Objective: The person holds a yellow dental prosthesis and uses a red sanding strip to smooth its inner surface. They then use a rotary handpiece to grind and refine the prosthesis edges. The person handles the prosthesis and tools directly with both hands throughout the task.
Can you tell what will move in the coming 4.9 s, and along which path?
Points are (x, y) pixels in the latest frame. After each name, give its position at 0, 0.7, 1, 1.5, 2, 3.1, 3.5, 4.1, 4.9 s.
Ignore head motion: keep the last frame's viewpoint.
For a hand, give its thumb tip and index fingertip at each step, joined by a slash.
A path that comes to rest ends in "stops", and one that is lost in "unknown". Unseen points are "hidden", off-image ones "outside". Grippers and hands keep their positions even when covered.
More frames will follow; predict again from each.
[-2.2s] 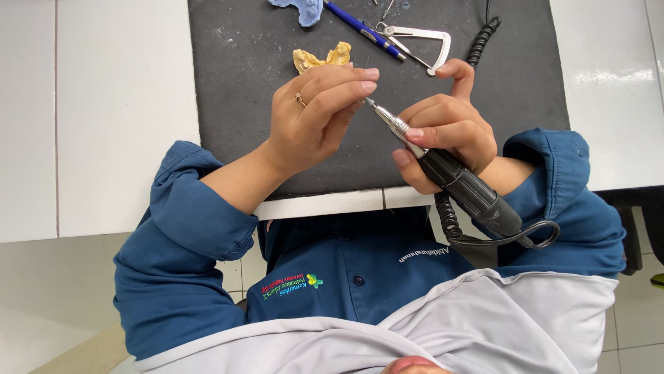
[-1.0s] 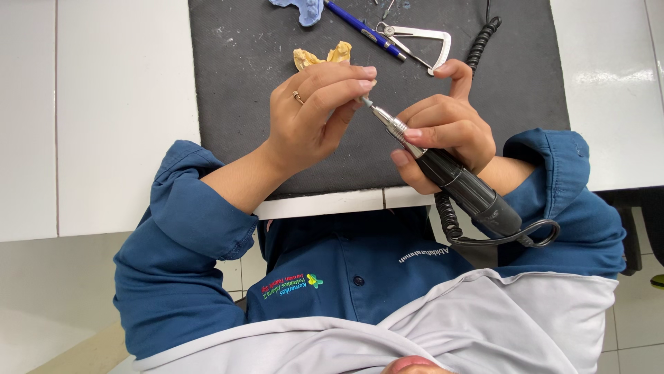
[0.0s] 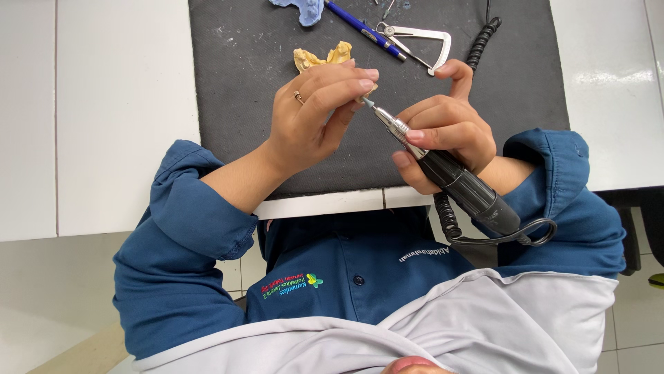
black and silver rotary handpiece: (446, 171) (444, 173) (445, 174) (445, 175) (445, 174) (453, 169) (450, 169) (453, 162) (471, 118)
small yellow dental prosthesis: (367, 90) (370, 87) (371, 86) (372, 87) (372, 87) (363, 93) (360, 95) (357, 85) (348, 59)
left hand: (368, 100)/(367, 87) (369, 102)/(364, 91) (367, 100)/(364, 91) (369, 100)/(367, 93) (367, 100)/(367, 92) (361, 101)/(367, 83) (359, 101)/(370, 83) (352, 94)/(367, 65) (336, 62)/(345, 50)
right hand: (394, 151)/(415, 138) (394, 152)/(411, 139) (394, 152)/(413, 139) (394, 152)/(412, 140) (393, 153)/(410, 139) (404, 149)/(426, 133) (400, 146)/(420, 131) (409, 139)/(433, 123) (422, 95)/(438, 73)

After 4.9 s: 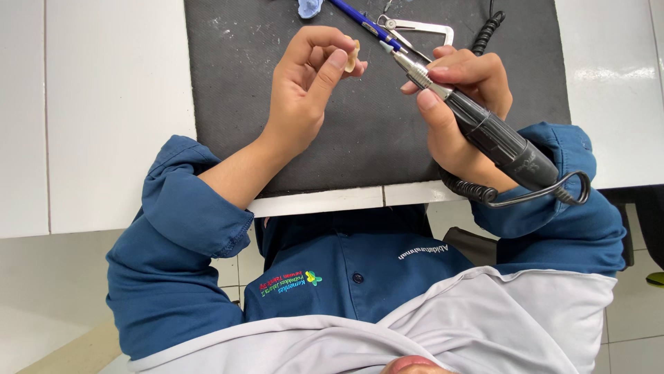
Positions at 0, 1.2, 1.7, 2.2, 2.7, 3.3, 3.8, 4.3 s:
small yellow dental prosthesis: (352, 56) (348, 58) (355, 65) stops
left hand: (340, 59)/(349, 48) (354, 76)/(358, 53) (360, 78)/(365, 60) (360, 80)/(367, 63) stops
right hand: (425, 94)/(442, 73) (415, 108)/(429, 86) (415, 110)/(423, 92) stops

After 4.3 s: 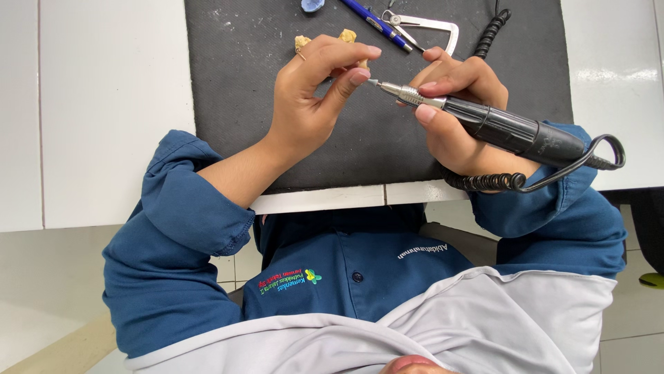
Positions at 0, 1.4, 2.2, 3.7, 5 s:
black and silver rotary handpiece: (480, 121) (480, 122) (480, 125) (459, 142) (447, 148)
right hand: (421, 111)/(433, 89) (421, 110)/(434, 90) (425, 114)/(437, 93) (406, 124)/(424, 101) (402, 119)/(421, 106)

